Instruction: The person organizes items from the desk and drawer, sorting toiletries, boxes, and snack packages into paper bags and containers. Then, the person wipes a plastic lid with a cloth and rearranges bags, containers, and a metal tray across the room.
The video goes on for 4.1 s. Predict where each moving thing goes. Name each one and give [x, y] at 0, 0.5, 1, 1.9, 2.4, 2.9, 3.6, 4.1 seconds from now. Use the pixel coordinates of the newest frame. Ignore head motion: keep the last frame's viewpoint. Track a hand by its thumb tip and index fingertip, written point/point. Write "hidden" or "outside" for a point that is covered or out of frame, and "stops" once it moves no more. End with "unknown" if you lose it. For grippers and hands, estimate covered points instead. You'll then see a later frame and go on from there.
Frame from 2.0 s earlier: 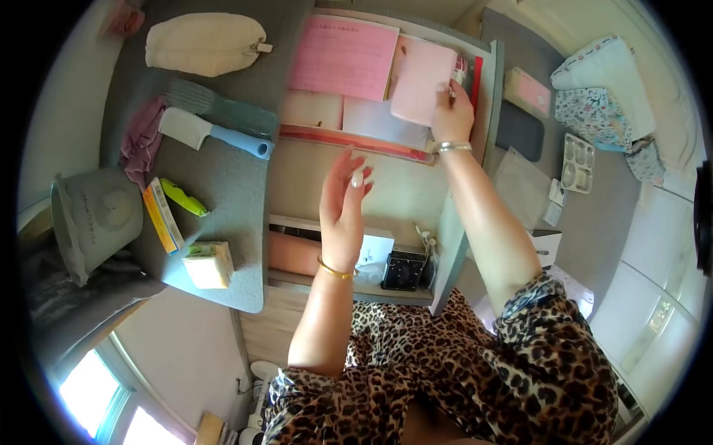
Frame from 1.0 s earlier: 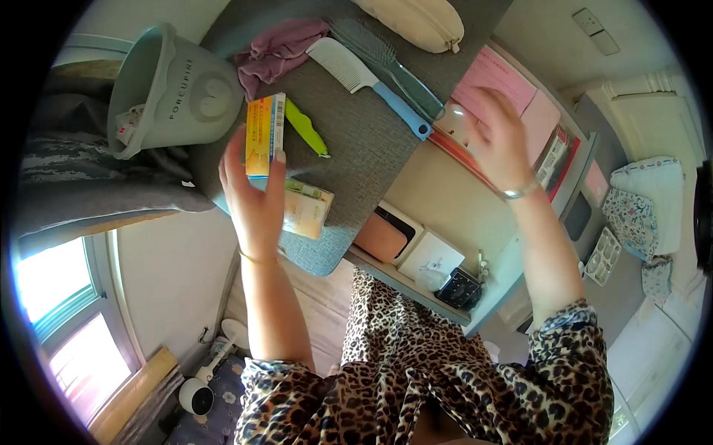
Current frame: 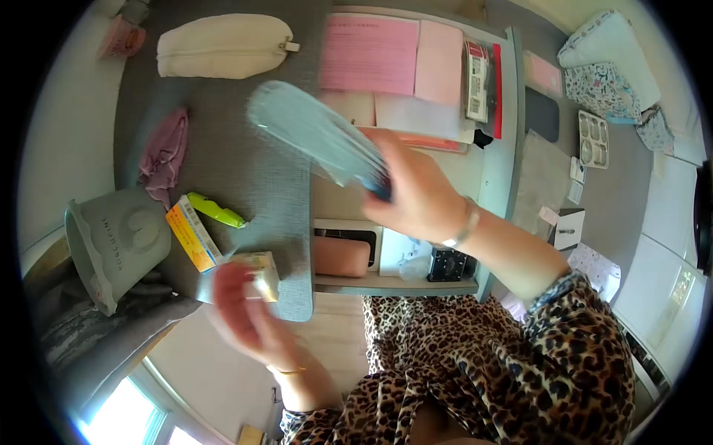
blue-handled comb and teal hairbrush: [332, 142] [384, 197] [324, 194] [367, 206] [370, 209] [361, 219] [356, 206] [356, 206]
cream zippered pouch: [224, 47] [224, 47] [224, 47] [245, 60] [345, 166] [340, 173] [346, 167] [346, 167]
lime green utility knife: [216, 210] [216, 210] [216, 210] [216, 210] [216, 210] [216, 210] [206, 216] [355, 226]
yellow medicine box: [194, 234] [194, 234] [194, 234] [194, 234] [194, 234] [194, 234] [188, 236] [178, 228]
left hand: [253, 290]/[219, 265] [388, 216]/[385, 196] [387, 282]/[366, 257] [353, 212]/[333, 186] [357, 217]/[331, 192] [351, 221]/[307, 206] [199, 251]/[153, 237] [197, 238]/[153, 223]
right hand: [366, 194]/[372, 150] [427, 211]/[421, 187] [362, 194]/[337, 168] [303, 67]/[303, 14] [380, 174]/[376, 146] [345, 198]/[341, 164] [213, 239]/[223, 223] [378, 238]/[385, 229]

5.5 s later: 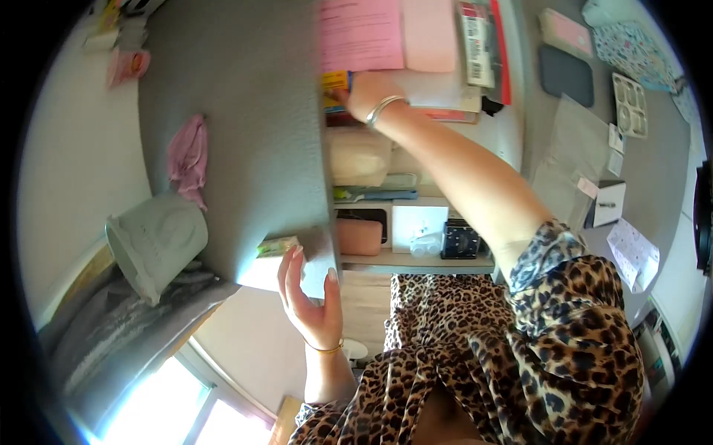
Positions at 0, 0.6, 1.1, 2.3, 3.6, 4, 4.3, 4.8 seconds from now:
yellow medicine box: [336, 89] [357, 89] [346, 91] stops
yellow-green tissue packs: [275, 259] [292, 259] [285, 222] outside outside [488, 33] stops
left hand: [325, 275]/[297, 252] [312, 266]/[260, 254] [333, 227]/[276, 195] [546, 19]/outside [562, 32]/[565, 6] [562, 81]/[554, 52] [491, 145]/[480, 126] [461, 183]/[460, 167]
right hand: [335, 94]/[358, 97] [358, 99]/[383, 111] [485, 160]/[488, 170] [590, 209]/[584, 208] [622, 147]/[615, 150] [596, 33]/[609, 50] [583, 32]/[586, 40] [570, 26]/[570, 32]

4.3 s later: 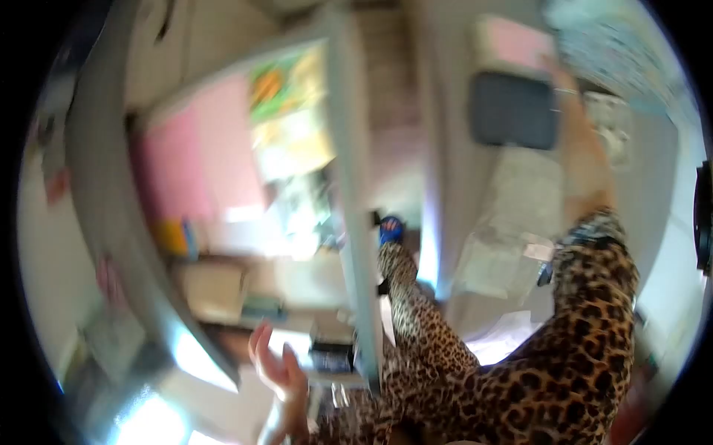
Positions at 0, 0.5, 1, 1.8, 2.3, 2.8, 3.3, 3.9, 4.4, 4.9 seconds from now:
clear box with pink label: [515, 47] [498, 42] [505, 73] [238, 399] [249, 385] [253, 369] [302, 379] [252, 405] stops
left hand: [285, 345]/[267, 328] [277, 360]/[270, 350] [329, 363]/[337, 351] [304, 402]/[311, 391] [313, 400]/[320, 389] [310, 401]/[315, 388] [351, 414]/[338, 409] outside outside [463, 422]/[486, 406]
right hand: [537, 49]/[544, 58] [515, 42]/[518, 50] [561, 105]/[558, 83] [253, 409]/[218, 403] [275, 400]/[222, 387] [286, 400]/[233, 380] outside [524, 421]/[517, 413] [631, 265]/[625, 264] [581, 319]/[576, 316]

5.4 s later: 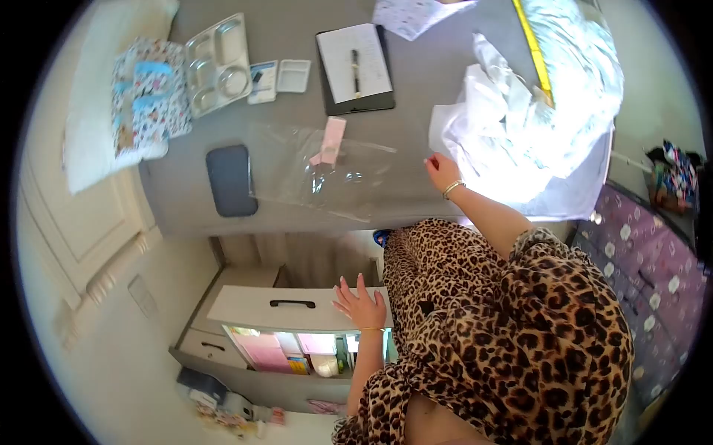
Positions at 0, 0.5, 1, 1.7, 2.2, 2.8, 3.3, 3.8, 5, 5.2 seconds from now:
wide drawer with black handle: [292, 305] [292, 305] [292, 305] [292, 305] [292, 305] [343, 348] [352, 370] hidden [316, 366] [316, 366]
small pink carton: [332, 140] [341, 144] [343, 149] [314, 104] [349, 213] [396, 222] [396, 222] [396, 222] [338, 172] [323, 207]
pale green wastebasket: [308, 417] [308, 417] [308, 417] [308, 417] [308, 417] [308, 417] [308, 417] [380, 423] [308, 284] [305, 289]
left hand: [376, 293]/[360, 276] [376, 305]/[359, 295] [381, 306]/[365, 298] [386, 315]/[373, 307] [419, 339]/[407, 332] [409, 405]/[402, 406] [401, 424]/[394, 426] [390, 433]/[387, 424] [325, 319]/[305, 308] [325, 320]/[300, 312]
right hand: [426, 162]/[431, 163] [341, 162]/[347, 151] [327, 145]/[348, 123] [299, 135]/[291, 125] [340, 263]/[331, 247] [381, 376]/[388, 348] [376, 388]/[391, 373] [381, 395]/[385, 375] [352, 197]/[331, 179] [333, 241]/[320, 219]

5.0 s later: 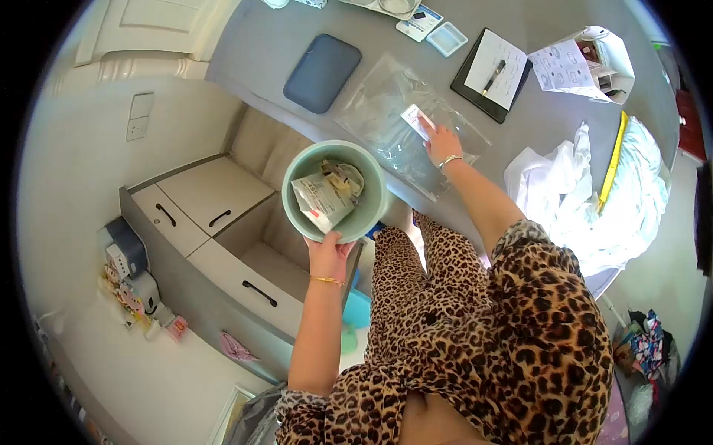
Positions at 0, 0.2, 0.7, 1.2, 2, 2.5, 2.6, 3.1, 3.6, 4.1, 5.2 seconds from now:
small pink carton: [419, 121] [402, 130] [346, 193] [346, 193] [346, 193] hidden hidden hidden hidden hidden hidden
pale green wastebasket: [334, 191] [331, 192] [344, 202] [341, 195] [338, 176] [342, 164] [336, 167] [333, 144] [434, 108] stops
small white packaging tray and card: [433, 31] [433, 31] [433, 31] [433, 31] [420, 37] [351, 147] stops
clear plastic bag: [407, 125] [407, 125] [407, 125] [407, 125] [407, 125] [407, 125] [407, 125] [433, 102] [576, 177] [498, 104] [437, 208]
left hand: [339, 234]/[318, 212] [340, 233]/[310, 213] [355, 245]/[337, 221] [356, 241]/[341, 219] [352, 216]/[336, 201] [350, 211]/[328, 186] [337, 213]/[320, 185] [320, 188]/[317, 165] [414, 125]/[393, 111] [409, 109]/[402, 68] [407, 175]/[408, 153]
right hand: [426, 144]/[422, 115] [418, 151]/[418, 125] [421, 104]/[442, 100] [430, 43]/[448, 16] [415, 59]/[427, 40] [389, 168]/[376, 132] [417, 110]/[423, 90] [462, 99]/[469, 112] [609, 206]/[639, 199] [591, 253]/[621, 201] [521, 262]/[518, 247]

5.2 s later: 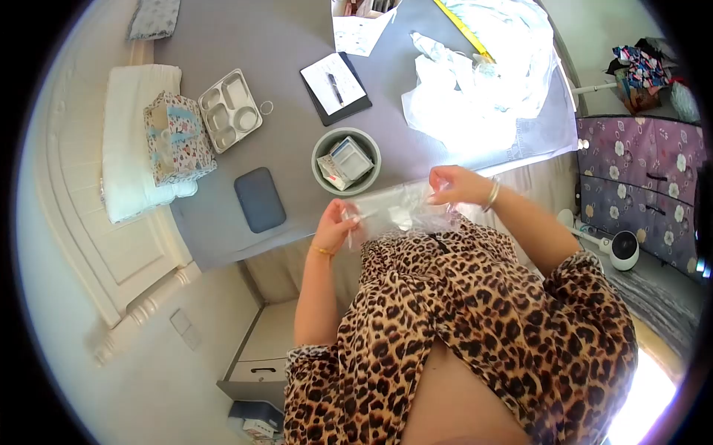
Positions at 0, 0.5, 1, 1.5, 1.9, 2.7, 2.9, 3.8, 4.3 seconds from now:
pale green wastebasket: [345, 161] [345, 161] [345, 161] [345, 161] [345, 161] [350, 147] [376, 126] [400, 144] [400, 144]
clear plastic bag: [396, 211] [356, 158] [379, 164] [347, 158] [352, 159] [349, 145] [380, 136] stops
pale green plastic lid: hidden hidden hidden hidden hidden hidden hidden outside [522, 31]
left hand: [357, 220]/[346, 210] [345, 166]/[344, 158] [355, 169]/[345, 143] [336, 164]/[336, 155] [354, 160]/[353, 146] [351, 166]/[334, 158] [377, 146]/[360, 136] [438, 182]/[431, 192] [516, 161]/[496, 162]
right hand: [440, 197]/[432, 191] [370, 153]/[358, 144] [392, 137]/[380, 128] [345, 134]/[338, 123] [349, 151]/[343, 139] [365, 139]/[355, 104] [435, 86]/[437, 70] outside [550, 67]/[543, 54]

